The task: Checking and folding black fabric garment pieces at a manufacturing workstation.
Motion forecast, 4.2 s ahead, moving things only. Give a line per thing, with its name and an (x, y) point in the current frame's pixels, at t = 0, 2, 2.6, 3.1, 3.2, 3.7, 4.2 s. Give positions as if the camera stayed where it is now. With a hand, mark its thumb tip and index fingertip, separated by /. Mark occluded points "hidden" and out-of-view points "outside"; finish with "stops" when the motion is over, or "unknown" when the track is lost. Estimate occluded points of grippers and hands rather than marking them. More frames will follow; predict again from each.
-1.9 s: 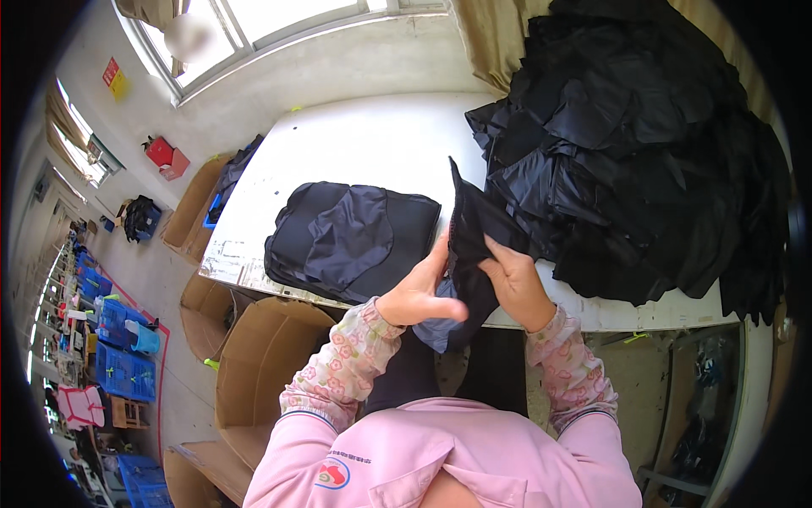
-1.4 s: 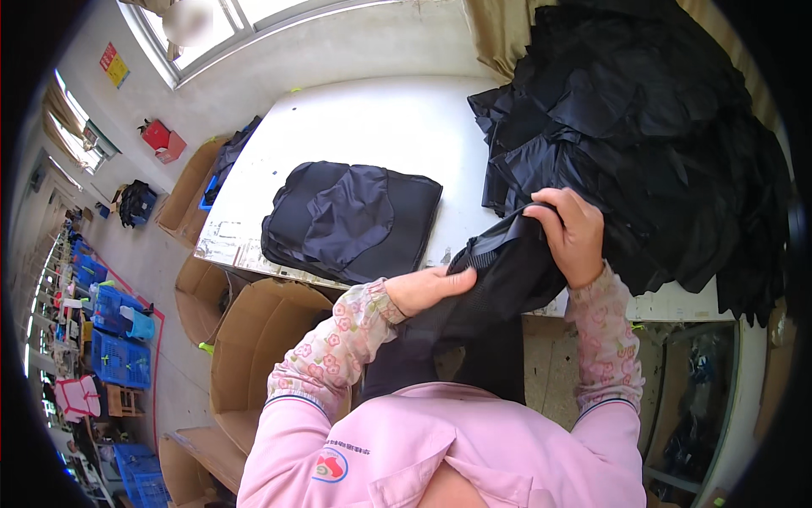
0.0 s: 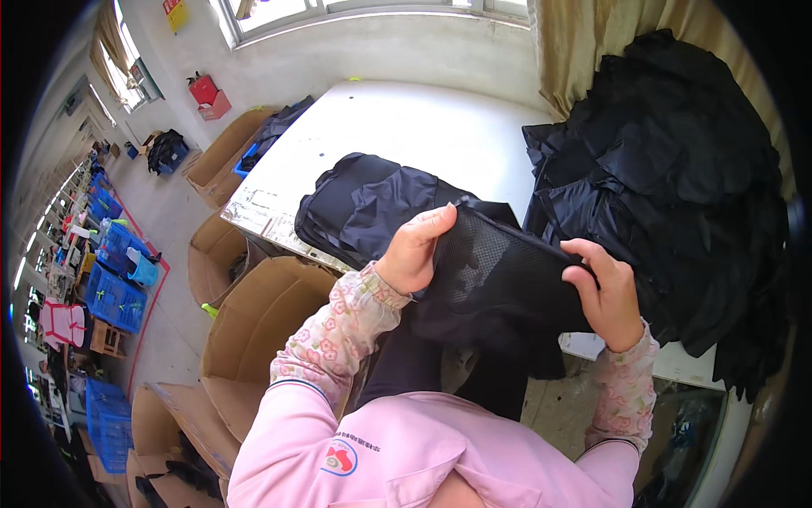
black fabric garment piece: (495, 286) (592, 224) (516, 147) (526, 225) (539, 200) (456, 166) (402, 196)
left hand: (463, 214)/(481, 218) (494, 345)/(532, 329) (459, 196)/(455, 165) (416, 246)/(415, 239) (401, 285)/(395, 286) (486, 253)/(515, 265) (315, 163)/(310, 151)
right hand: (557, 275)/(566, 253) (636, 94)/(619, 88) (563, 71)/(557, 69) (598, 94)/(593, 92) (604, 79)/(598, 77) outside (476, 234)/(492, 210)

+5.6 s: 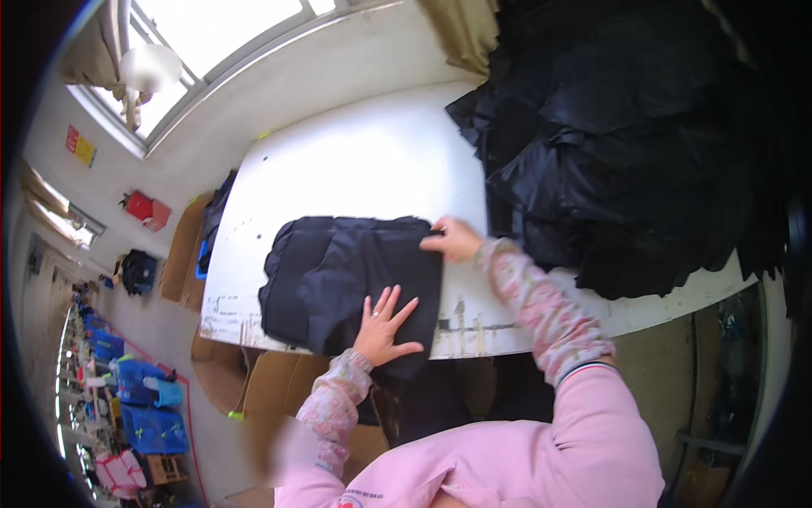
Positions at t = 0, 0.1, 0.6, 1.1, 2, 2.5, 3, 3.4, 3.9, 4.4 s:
black fabric garment piece: hidden hidden hidden (604, 106) (501, 286) (510, 287) (524, 369) (494, 351) (462, 370) (495, 295)
left hand: (422, 350)/(415, 302) (419, 348)/(415, 301) (412, 326)/(404, 286) (499, 321)/(500, 308) (519, 234)/(494, 218) (473, 228)/(494, 227) (504, 337)/(518, 330) (474, 314)/(492, 284) (341, 292)/(362, 274) (389, 386)/(434, 347)
right hand: (426, 238)/(436, 234) (424, 250)/(430, 238) (602, 152)/(610, 128) (600, 144)/(592, 134) (519, 288)/(521, 263) (527, 298)/(527, 265) (540, 259)/(531, 221) (520, 322)/(517, 307) (530, 335)/(525, 306) (605, 116)/(573, 96)

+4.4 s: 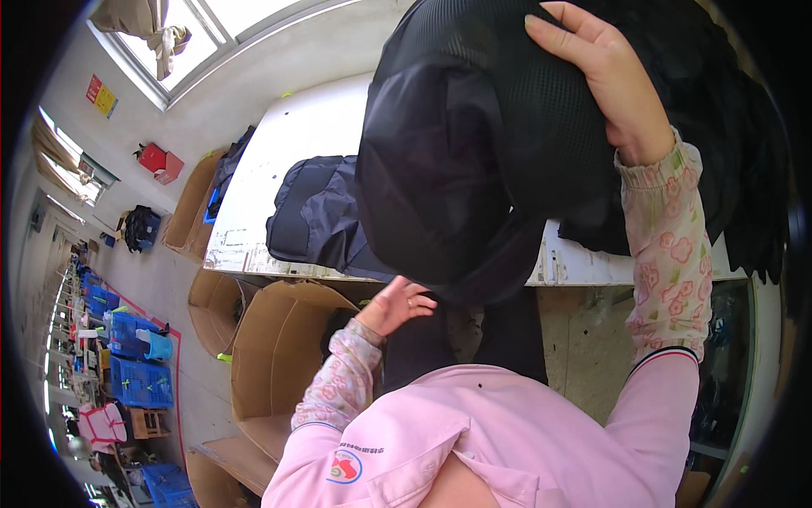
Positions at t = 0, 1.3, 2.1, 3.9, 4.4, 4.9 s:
black fabric garment piece: (469, 152) (338, 208) (350, 205) (330, 200) stops
black fabric garment piece: hidden hidden hidden (475, 235) (493, 266) (466, 258)
left hand: (377, 293)/(422, 270) (418, 248)/(433, 243) (351, 200)/(333, 171) (444, 197)/(432, 164) (448, 266)/(459, 257) (421, 227)/(446, 213)
right hand: (527, 28)/(513, 23) (245, 67)/(262, 63) (406, 232)/(425, 212) (495, 213)/(493, 203) (552, 190)/(545, 174) (533, 176)/(538, 147)

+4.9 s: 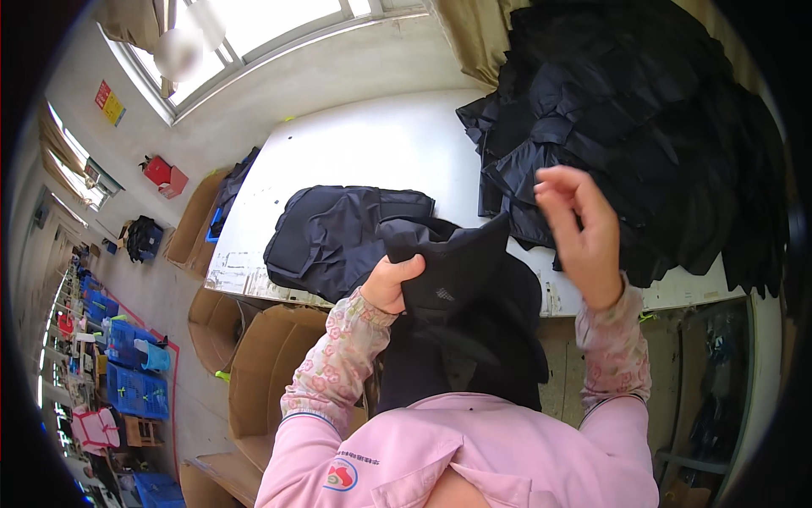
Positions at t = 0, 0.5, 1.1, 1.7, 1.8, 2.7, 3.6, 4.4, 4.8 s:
black fabric garment piece: (463, 292) (442, 287) (486, 211) (457, 216) (441, 289) (431, 179) (372, 144) (352, 240) (340, 238)
left hand: (420, 263)/(445, 249) (386, 229)/(404, 224) (454, 350)/(459, 315) (445, 252)/(473, 237) (394, 237)/(432, 222) (470, 337)/(478, 330) (341, 248)/(370, 241) (349, 229)/(327, 200) (403, 290)/(394, 250)
right hand: (527, 215)/(533, 186) (502, 247)/(507, 237) (555, 122)/(550, 133) (508, 221)/(506, 226) (507, 267)/(515, 264) outside/(334, 10) outside (416, 265)/(427, 261) (445, 181)/(448, 184)

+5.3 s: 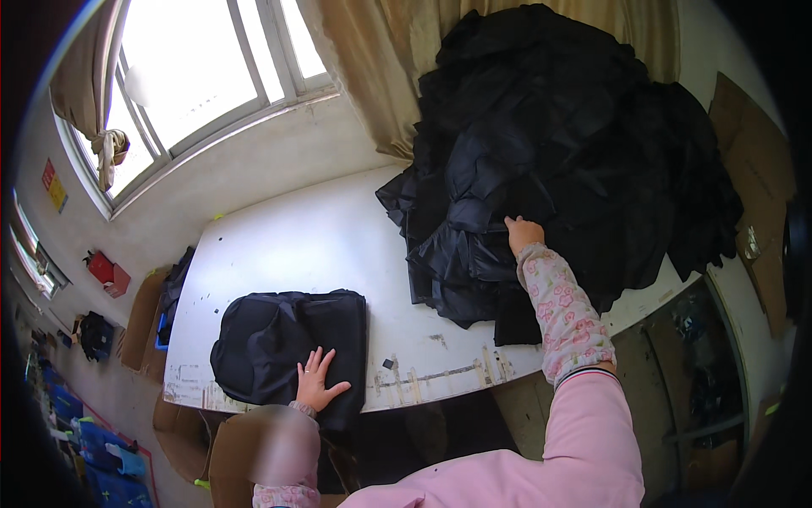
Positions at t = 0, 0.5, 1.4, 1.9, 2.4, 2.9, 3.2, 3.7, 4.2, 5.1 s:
black fabric garment piece: (488, 229) (478, 278) (425, 282) (400, 314) (413, 344) (436, 352) (421, 416) (387, 371) (405, 334) (384, 388)
right hand: (516, 231)/(511, 220) (523, 283)/(522, 260) (431, 221)/(420, 220) (433, 386)/(430, 356) (448, 339)/(430, 319) (487, 279)/(479, 259) (463, 326)/(461, 309) (431, 337)/(421, 318) (410, 247)/(421, 250) (468, 297)/(473, 293)

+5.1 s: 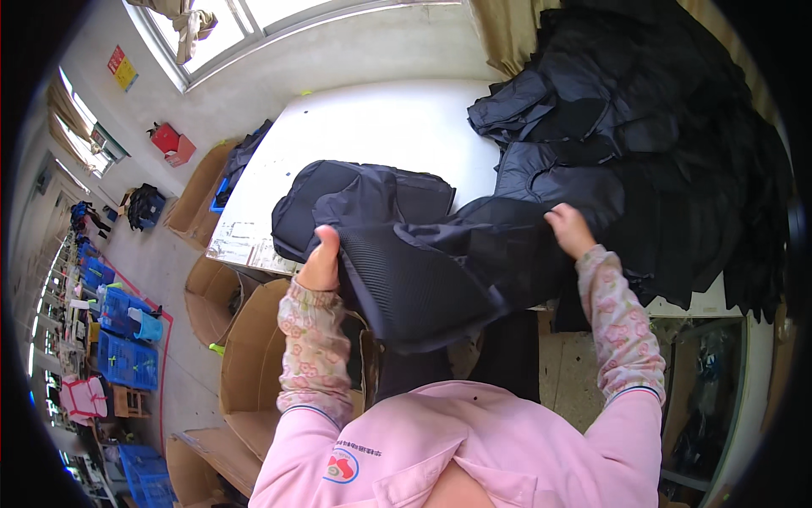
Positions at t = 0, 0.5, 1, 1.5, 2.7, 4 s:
black fabric garment piece: (444, 273) (476, 174) (365, 179) (356, 157) (357, 209) (357, 209)
black fabric garment piece: (565, 188) (565, 188) (565, 188) (565, 188) (564, 195) (514, 242)
left hand: (305, 225)/(361, 224) (404, 220)/(413, 224) (405, 275)/(423, 266) (377, 255)/(397, 253) unknown
right hand: (544, 215)/(548, 214) (452, 14)/(429, 23) outside/(341, 3) outside (528, 240)/(529, 217) (472, 251)/(473, 243)

